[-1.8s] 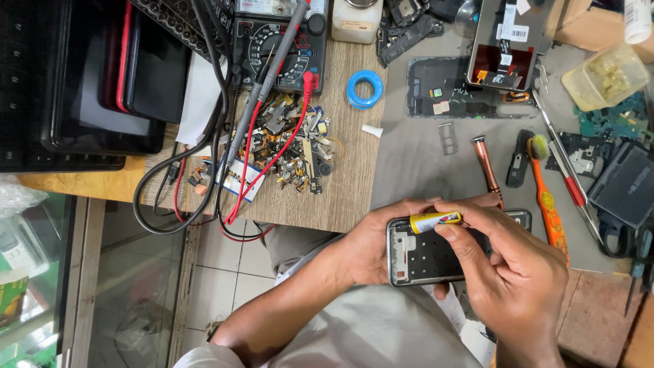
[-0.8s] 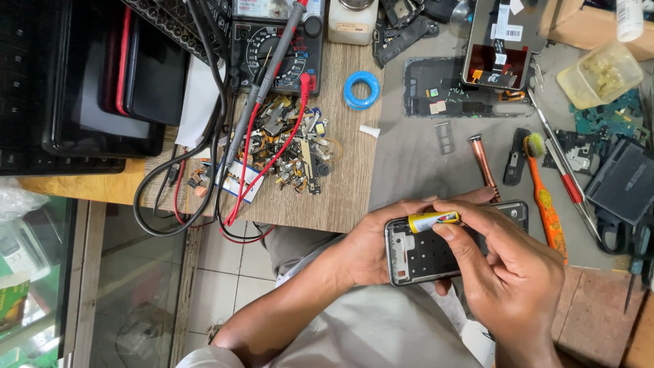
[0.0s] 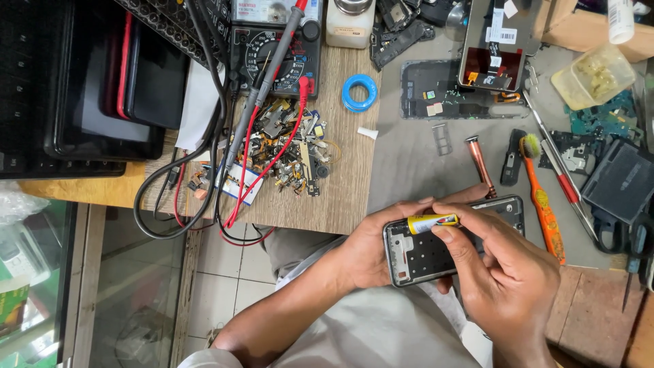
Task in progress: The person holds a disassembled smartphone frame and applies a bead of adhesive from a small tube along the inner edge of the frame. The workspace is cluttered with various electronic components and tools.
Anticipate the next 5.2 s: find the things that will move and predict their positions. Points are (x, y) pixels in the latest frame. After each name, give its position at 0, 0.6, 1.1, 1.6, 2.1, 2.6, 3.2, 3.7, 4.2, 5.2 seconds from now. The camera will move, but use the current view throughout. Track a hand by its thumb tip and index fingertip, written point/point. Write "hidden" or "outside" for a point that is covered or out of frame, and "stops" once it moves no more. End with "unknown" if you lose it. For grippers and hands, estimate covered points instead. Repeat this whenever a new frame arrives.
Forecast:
black smartphone frame: (455, 241) (455, 233) stops
left hand: (435, 198)/(488, 193) (424, 192)/(478, 182) (425, 192)/(478, 182) (422, 194)/(474, 179) (418, 193)/(469, 176) (417, 194)/(466, 175) (418, 194)/(466, 176) (417, 195)/(468, 176) (417, 196)/(467, 177) (414, 189)/(468, 175)
right hand: (450, 224)/(444, 208) (443, 229)/(443, 215) (442, 231)/(442, 217) (440, 232)/(442, 220) (441, 234)/(439, 223) (440, 234)/(439, 222) (437, 235)/(438, 227) (441, 235)/(439, 227) stops

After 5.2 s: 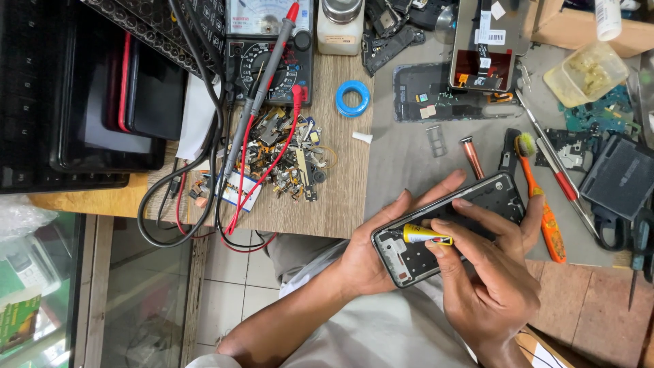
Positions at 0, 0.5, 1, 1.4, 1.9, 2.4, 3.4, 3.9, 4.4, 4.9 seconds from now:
small yellow adhesive tube: (427, 235) (429, 236) (430, 236) (432, 236) (434, 235) (436, 235) (439, 234) (441, 233) (443, 233) (447, 233)
right hand: (439, 236)/(436, 229) (439, 235)/(438, 228) (440, 236)/(438, 229) (441, 236)/(441, 227) (443, 236)/(443, 227) (445, 236)/(444, 226) (448, 235)/(449, 227) (451, 236)/(452, 226) (452, 236)/(453, 225) (457, 235)/(457, 224)

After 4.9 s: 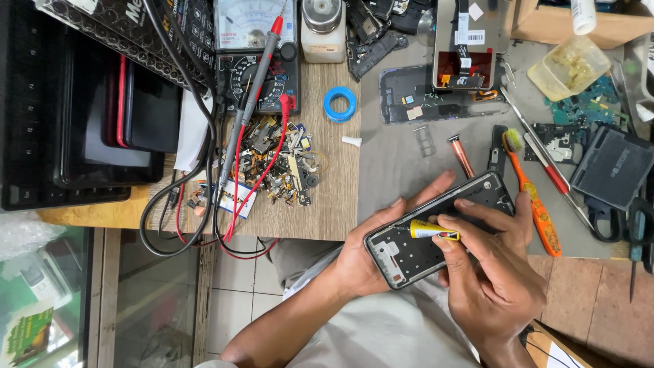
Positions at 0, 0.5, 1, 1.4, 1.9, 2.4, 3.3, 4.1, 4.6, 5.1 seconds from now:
small yellow adhesive tube: (434, 231) (436, 231) (438, 231) (439, 230) (440, 230) (441, 229) (446, 229) stops
right hand: (444, 233)/(444, 222) (445, 234)/(445, 223) (447, 234)/(446, 222) (449, 232)/(446, 222) (448, 232)/(448, 221) (450, 232)/(450, 221) (455, 232)/(454, 220) (456, 231)/(459, 220) stops

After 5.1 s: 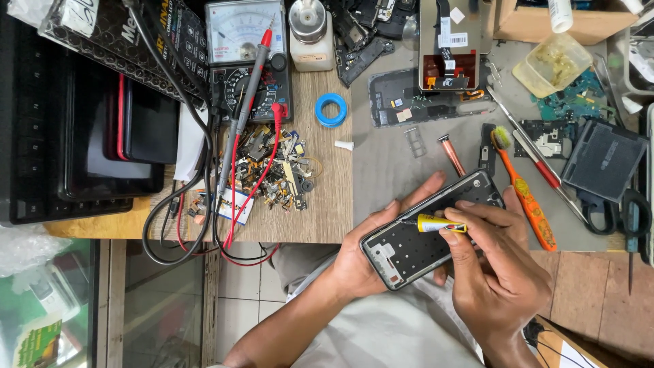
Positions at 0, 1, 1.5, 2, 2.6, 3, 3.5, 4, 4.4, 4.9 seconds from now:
left hand: (397, 201)/(445, 178) (397, 201)/(444, 178) (396, 203)/(444, 178) (397, 203)/(444, 178) (398, 207)/(446, 181) (406, 209)/(453, 184) (414, 209)/(450, 183) stops

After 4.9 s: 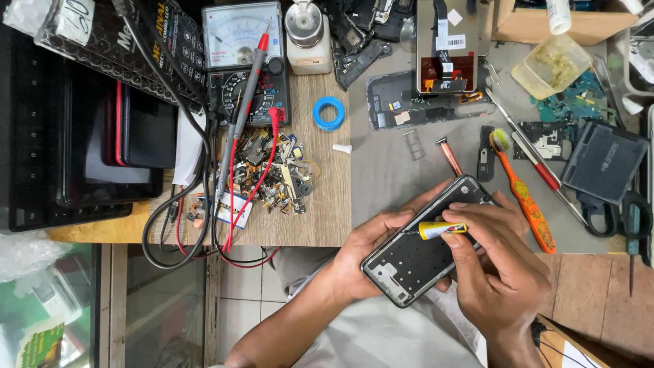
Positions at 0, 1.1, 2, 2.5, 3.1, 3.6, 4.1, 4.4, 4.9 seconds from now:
small yellow adhesive tube: (442, 229) (447, 227) (451, 227) (454, 225) (457, 225) (459, 224) stops
right hand: (451, 229)/(448, 220) (458, 227)/(454, 220) (461, 227)/(459, 218) (465, 226)/(461, 216) (466, 225)/(465, 214) (468, 224)/(466, 213) (474, 224)/(472, 214) stops

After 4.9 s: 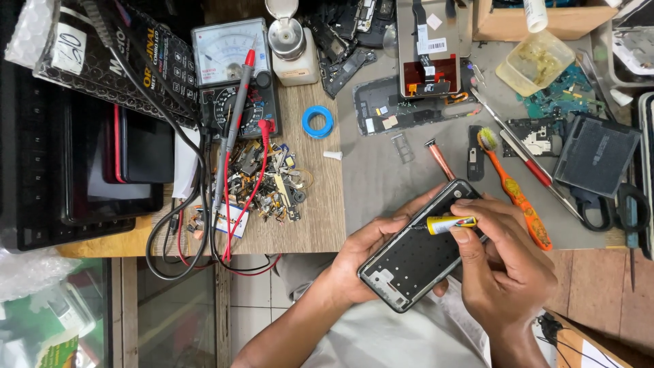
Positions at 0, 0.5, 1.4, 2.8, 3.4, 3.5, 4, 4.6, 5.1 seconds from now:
small yellow adhesive tube: (451, 224) (451, 224) (452, 222) (455, 219) (457, 218) (458, 218) (461, 218) stops
right hand: (462, 225)/(459, 214) (462, 224)/(459, 213) (462, 224)/(461, 211) (469, 218)/(465, 206) (470, 217)/(468, 207) (471, 217)/(468, 207) (473, 216)/(471, 206) stops

